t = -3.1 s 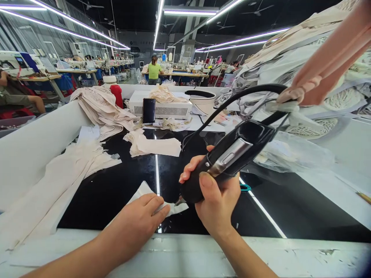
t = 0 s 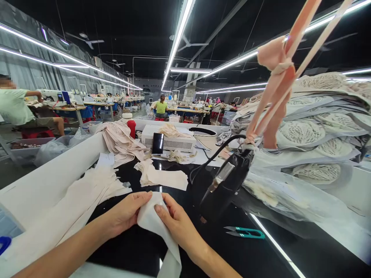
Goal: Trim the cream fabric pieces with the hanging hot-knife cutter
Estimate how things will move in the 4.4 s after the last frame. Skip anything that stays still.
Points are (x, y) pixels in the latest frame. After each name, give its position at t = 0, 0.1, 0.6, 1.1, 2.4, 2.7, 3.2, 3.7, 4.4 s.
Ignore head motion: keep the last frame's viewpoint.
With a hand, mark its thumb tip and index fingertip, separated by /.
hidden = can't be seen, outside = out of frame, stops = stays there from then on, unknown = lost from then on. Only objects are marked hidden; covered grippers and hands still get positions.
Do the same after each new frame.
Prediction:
cream fabric piece: (154, 218) (153, 214) (165, 175) (163, 178) stops
cream fabric piece: (75, 202) (75, 202) (75, 202) (75, 202) (77, 203) (74, 205) (132, 234) (141, 242) (144, 266)
left hand: (156, 192)/(157, 206) (156, 189)/(156, 201) (158, 163)/(155, 162) unknown
right hand: (154, 203)/(150, 203) (154, 201)/(150, 199) (177, 171)/(177, 168) (174, 172)/(176, 168) (154, 202)/(149, 205) (145, 212)/(142, 214) (141, 208)/(138, 218) (153, 213)/(147, 216) (161, 233)/(152, 221)

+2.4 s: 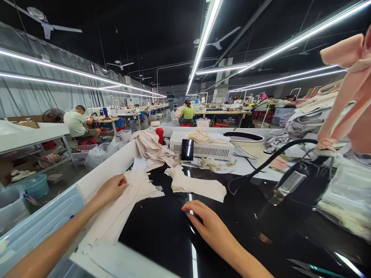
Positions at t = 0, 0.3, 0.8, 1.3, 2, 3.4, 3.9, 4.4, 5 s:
black hot-knife cutter: (290, 195) (290, 195) (290, 195) (290, 195) (290, 195) (290, 195) (296, 199) (300, 229) (279, 226)
cream fabric piece: (122, 199) (121, 200) (173, 234) (183, 244) (188, 268) (176, 226) (182, 234) stops
left hand: (125, 184)/(124, 187) (127, 180)/(125, 185) (174, 223)/(169, 231) (185, 216)/(183, 232) (200, 248)/(180, 260) (189, 246)/(201, 249) outside outside outside
right hand: (187, 212)/(182, 214) (179, 220)/(176, 222) (177, 214)/(173, 225) (190, 221)/(183, 225) (200, 244)/(188, 231) (291, 260)/(286, 244) (265, 190)/(269, 183) (269, 233)/(287, 227) (257, 239)/(274, 229)

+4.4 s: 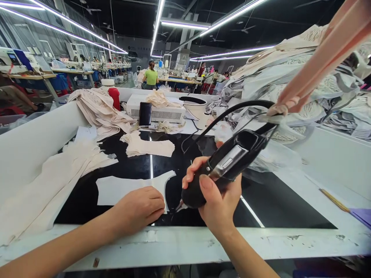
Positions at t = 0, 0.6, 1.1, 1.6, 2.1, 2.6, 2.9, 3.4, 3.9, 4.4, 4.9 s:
black hot-knife cutter: (225, 164) (212, 168) (209, 167) (209, 168) (211, 166) (207, 166) (206, 166) (208, 168) (220, 150) (219, 148) (219, 147)
cream fabric piece: (133, 188) (134, 188) (133, 188) (132, 188) (132, 188) (132, 188) (132, 188) (133, 188) (128, 199) (125, 203) (125, 201)
left hand: (164, 208)/(163, 214) (166, 209)/(164, 214) (160, 214)/(166, 209) (160, 215)/(164, 208) (159, 215)/(164, 209) (159, 215)/(164, 208) (160, 215)/(165, 208) (158, 214)/(164, 209) (156, 212)/(162, 211) (166, 202)/(172, 195) (166, 201)/(171, 194)
right hand: (198, 170)/(210, 163) (189, 178)/(201, 166) (188, 178)/(201, 166) (189, 177)/(202, 163) (191, 173)/(203, 163) (186, 172)/(200, 163) (184, 173)/(198, 164) (184, 176)/(198, 164) (196, 153)/(210, 150) (191, 155)/(207, 149) (191, 154)/(208, 148)

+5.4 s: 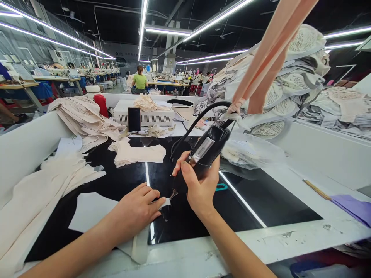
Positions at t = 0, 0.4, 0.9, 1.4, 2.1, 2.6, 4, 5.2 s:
black hot-knife cutter: (203, 155) (205, 155) (206, 154) (203, 155) (201, 154) (206, 155) (206, 163) (195, 158)
left hand: (160, 212)/(165, 202) (158, 212)/(163, 200) (160, 209)/(163, 201) (159, 210)/(163, 203) (159, 210)/(162, 204) (160, 209)/(162, 203) (149, 214)/(161, 215) (147, 214)/(160, 216)
right hand: (179, 160)/(195, 153) (182, 159)/(195, 154) (182, 157)/(197, 151) (180, 158)/(195, 153) (178, 158)/(193, 152) (183, 157)/(196, 154) (181, 167)/(196, 162) (173, 162)/(187, 157)

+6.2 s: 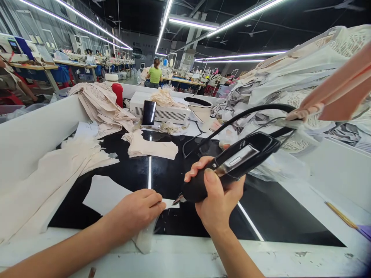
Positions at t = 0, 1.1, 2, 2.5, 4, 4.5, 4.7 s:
black hot-knife cutter: (232, 164) (233, 167) (232, 173) (228, 177) (207, 160) (200, 155) (197, 152)
cream fabric piece: (124, 201) (124, 201) (125, 196) (124, 191) (125, 194) stops
left hand: (154, 205)/(166, 208) (154, 205)/(166, 209) (134, 208)/(151, 208) (136, 204)/(150, 203) (154, 249)/(161, 209) stops
right hand: (202, 164)/(218, 160) (201, 168)/(217, 161) (197, 173)/(218, 170) (191, 177)/(213, 173) (180, 163)/(194, 159) (175, 158)/(190, 154) (173, 155)/(187, 152)

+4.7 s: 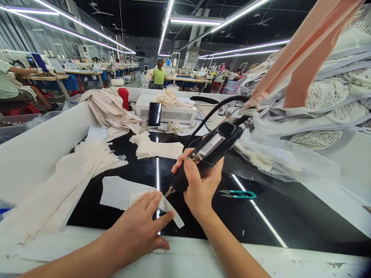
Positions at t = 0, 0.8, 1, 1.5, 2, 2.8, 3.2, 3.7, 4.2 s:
black hot-knife cutter: (208, 152) (208, 157) (207, 153) (200, 153) (217, 156) (237, 173) (239, 174) (239, 172) (227, 163)
cream fabric piece: (135, 196) (137, 197) (137, 196) (137, 196) (141, 195) (154, 197) (154, 196) stops
left hand: (165, 253)/(171, 213) (160, 241)/(165, 210) (161, 242)/(164, 210) (161, 242)/(165, 211) (127, 194)/(144, 194) (167, 217)/(172, 224) (167, 217)/(176, 220) (161, 217)/(176, 218) (156, 215)/(174, 217)
right hand: (182, 156)/(196, 152) (180, 163)/(199, 157) (180, 159)/(195, 156) (176, 157)/(191, 153) (190, 160)/(205, 157) (202, 175)/(221, 169) (201, 179)/(222, 169) (204, 180)/(222, 165) (195, 168)/(212, 159)

